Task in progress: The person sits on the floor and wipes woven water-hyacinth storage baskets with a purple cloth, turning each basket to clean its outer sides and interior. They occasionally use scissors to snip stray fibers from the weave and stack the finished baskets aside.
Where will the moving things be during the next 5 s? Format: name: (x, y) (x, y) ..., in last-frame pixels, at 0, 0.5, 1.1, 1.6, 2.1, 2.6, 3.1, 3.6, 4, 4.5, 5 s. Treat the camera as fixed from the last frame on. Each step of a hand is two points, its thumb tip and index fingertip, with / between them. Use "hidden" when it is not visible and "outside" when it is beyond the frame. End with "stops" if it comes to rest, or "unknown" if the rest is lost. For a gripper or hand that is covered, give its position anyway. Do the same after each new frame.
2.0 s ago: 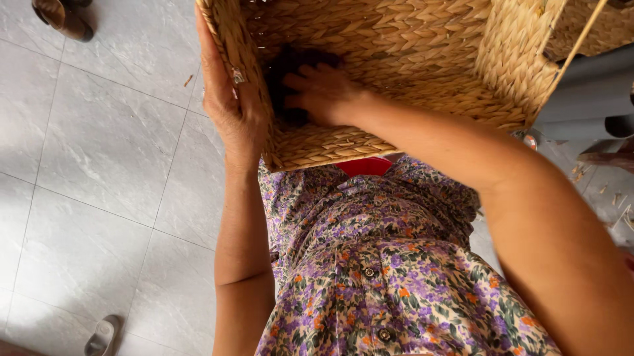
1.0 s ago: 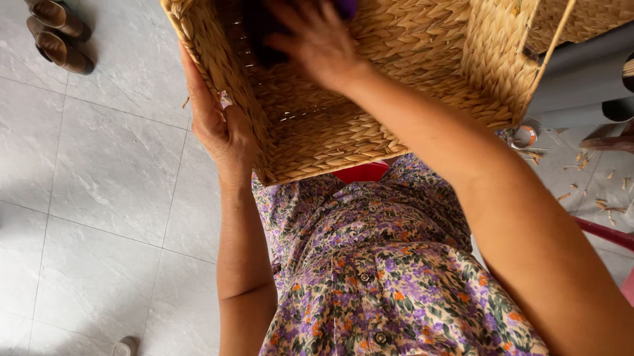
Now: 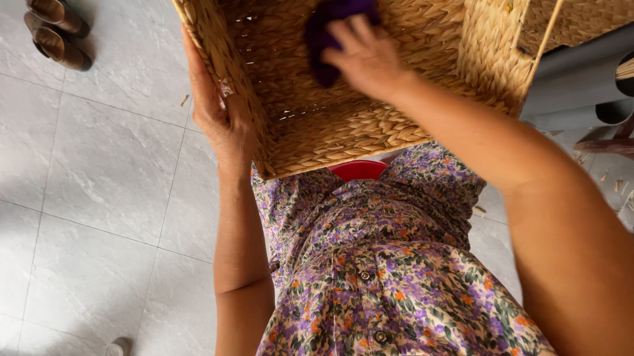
large woven water-hyacinth basket: (357, 69) (362, 69) (363, 60) (362, 49) (360, 37) (358, 24) (365, 39) (359, 41) (358, 37) (337, 36) (329, 45)
purple cloth: (329, 35) (361, 31) (427, 49) (401, 79) (354, 109) (336, 115) (377, 89) (303, 127) (360, 98) (361, 92) (308, 127)
left hand: (223, 92)/(191, 42) (228, 89)/(194, 39) (229, 88)/(201, 34) unknown
right hand: (349, 72)/(330, 62) (348, 82)/(338, 64) (434, 63)/(432, 48) (406, 96)/(414, 69) (359, 124)/(361, 106) (337, 134)/(337, 114) (375, 105)/(376, 87) (312, 148)/(303, 126) (365, 122)/(357, 100) (374, 117)/(362, 107) (332, 147)/(313, 138)

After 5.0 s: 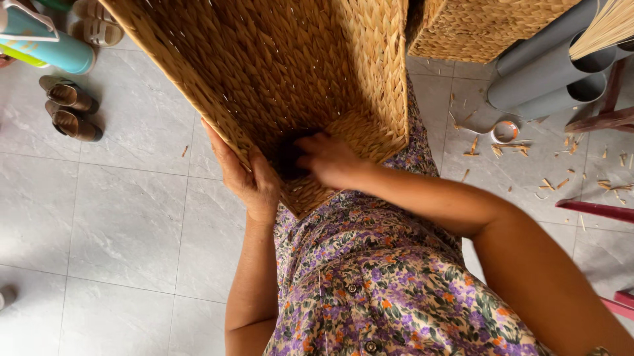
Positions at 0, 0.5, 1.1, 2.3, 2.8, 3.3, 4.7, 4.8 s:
large woven water-hyacinth basket: (287, 79) (290, 77) (289, 75) (314, 105) (312, 98) (319, 108) stops
purple cloth: (293, 153) (291, 152) (324, 129) (298, 148) (279, 152) (357, 116) (377, 108) (363, 112)
left hand: (248, 155)/(204, 122) (247, 151)/(202, 117) (277, 175)/(241, 156) (202, 106)/(232, 80) (194, 146)/(145, 96) (206, 150)/(157, 108) (206, 145)/(161, 105) (206, 144)/(162, 104)
right hand: (318, 168)/(300, 163) (302, 184)/(290, 175) (344, 140)/(337, 131) (300, 184)/(296, 170) (283, 190)/(270, 174) (361, 138)/(360, 131) (382, 128)/(384, 114) (370, 133)/(374, 121)

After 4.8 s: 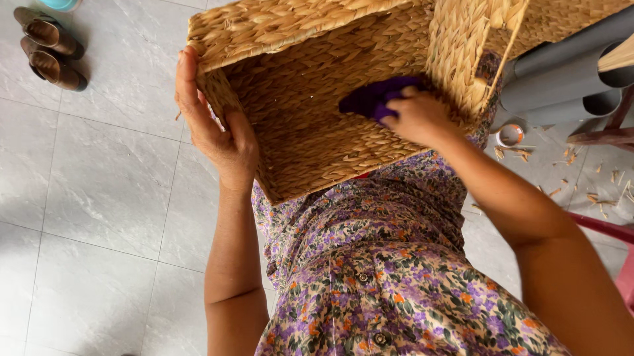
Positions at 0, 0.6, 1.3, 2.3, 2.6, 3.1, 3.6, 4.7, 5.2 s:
purple cloth: (378, 99) (356, 112) (304, 130) (388, 99) (318, 123) (386, 99) (299, 130) (387, 101) (292, 135)
left hand: (222, 113)/(186, 64) (223, 113)/(185, 63) (221, 117)/(178, 64) (216, 124)/(165, 70) (213, 120)/(165, 66) (218, 126)/(169, 72) (218, 125)/(169, 68) (223, 113)/(183, 63) (220, 123)/(171, 71)
right hand: (383, 121)/(388, 109) (374, 125)/(377, 115) (327, 152)/(322, 138) (395, 115)/(397, 104) (310, 162)/(309, 149) (393, 115)/(394, 105) (300, 166)/(297, 152) (393, 119)/(397, 109) (308, 164)/(305, 152)

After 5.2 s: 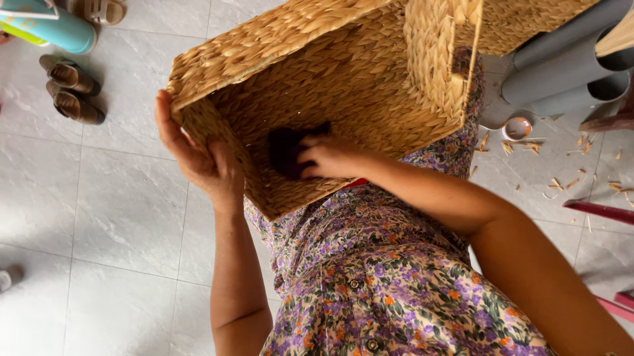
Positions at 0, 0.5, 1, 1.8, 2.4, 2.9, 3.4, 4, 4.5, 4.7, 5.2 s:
large woven water-hyacinth basket: (325, 99) (320, 93) (316, 96) (301, 100) (299, 99) (294, 99) (288, 103) (280, 101) (281, 94) (261, 92) (169, 84)
purple cloth: (289, 148) (338, 120) (373, 113) (375, 119) (344, 149) (445, 122) (439, 55) (460, 85) (534, 28) (474, 44) (451, 82)
left hand: (214, 145)/(161, 104) (218, 140)/(166, 104) (227, 157)/(185, 124) (220, 174)/(180, 136) (220, 173)/(218, 154) (218, 169)/(214, 139) (212, 169)/(207, 141) (203, 176)/(194, 148) (205, 176)/(191, 152) (192, 175)/(176, 157) (138, 194)/(104, 178)
right hand: (307, 175)/(304, 163) (326, 157)/(328, 151) (384, 134)/(387, 123) (393, 159)/(388, 143) (380, 179)/(375, 166) (477, 126)/(471, 112) (444, 31)/(464, 20) (469, 92)/(477, 85) (567, 13)/(563, 17) (505, 30)/(503, 25) (459, 76)/(460, 74)

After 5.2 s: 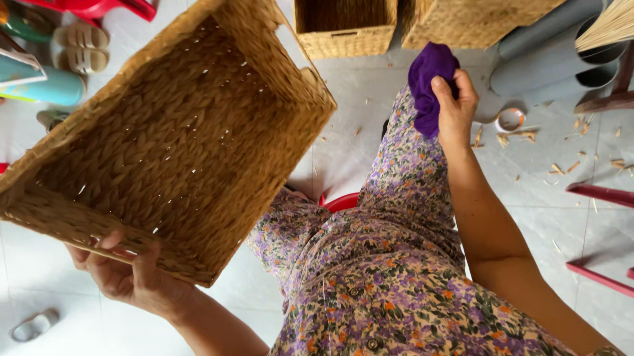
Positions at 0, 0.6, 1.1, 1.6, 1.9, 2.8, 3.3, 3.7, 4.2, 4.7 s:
large woven water-hyacinth basket: (168, 143) (186, 170) (220, 172) (241, 179) (215, 169) outside outside outside outside outside
purple cloth: (431, 84) (360, 89) (366, 133) (404, 137) (415, 174) outside outside outside outside outside
left hand: (158, 247)/(127, 241) (124, 264)/(99, 227) (132, 251)/(117, 225) (124, 262)/(117, 236) (53, 239)/(44, 202) unknown
right hand: (437, 78)/(438, 75) (368, 80)/(369, 83) (342, 103)/(327, 122) (368, 108)/(368, 131) (359, 132)/(372, 151) outside outside outside outside outside

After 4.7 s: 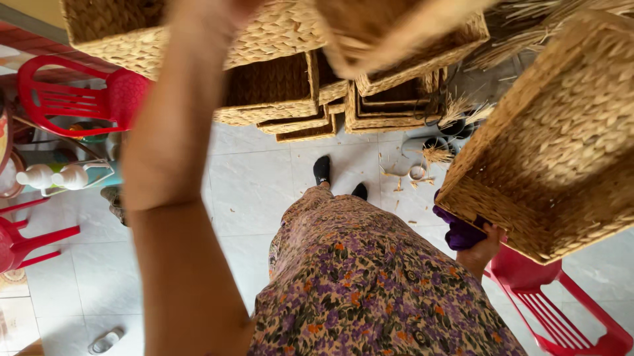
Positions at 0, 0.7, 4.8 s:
large woven water-hyacinth basket: (550, 148) (524, 98) (533, 106)
purple cloth: (462, 229) (472, 199) (455, 93)
smaller woven water-hyacinth basket: (396, 28) (177, 62) (312, 74)
left hand: (360, 13)/(360, 10) (252, 141)/(248, 120) (226, 41)/(215, 37)
right hand: (487, 224)/(502, 208) (495, 179)/(499, 158) (485, 64)/(475, 54)

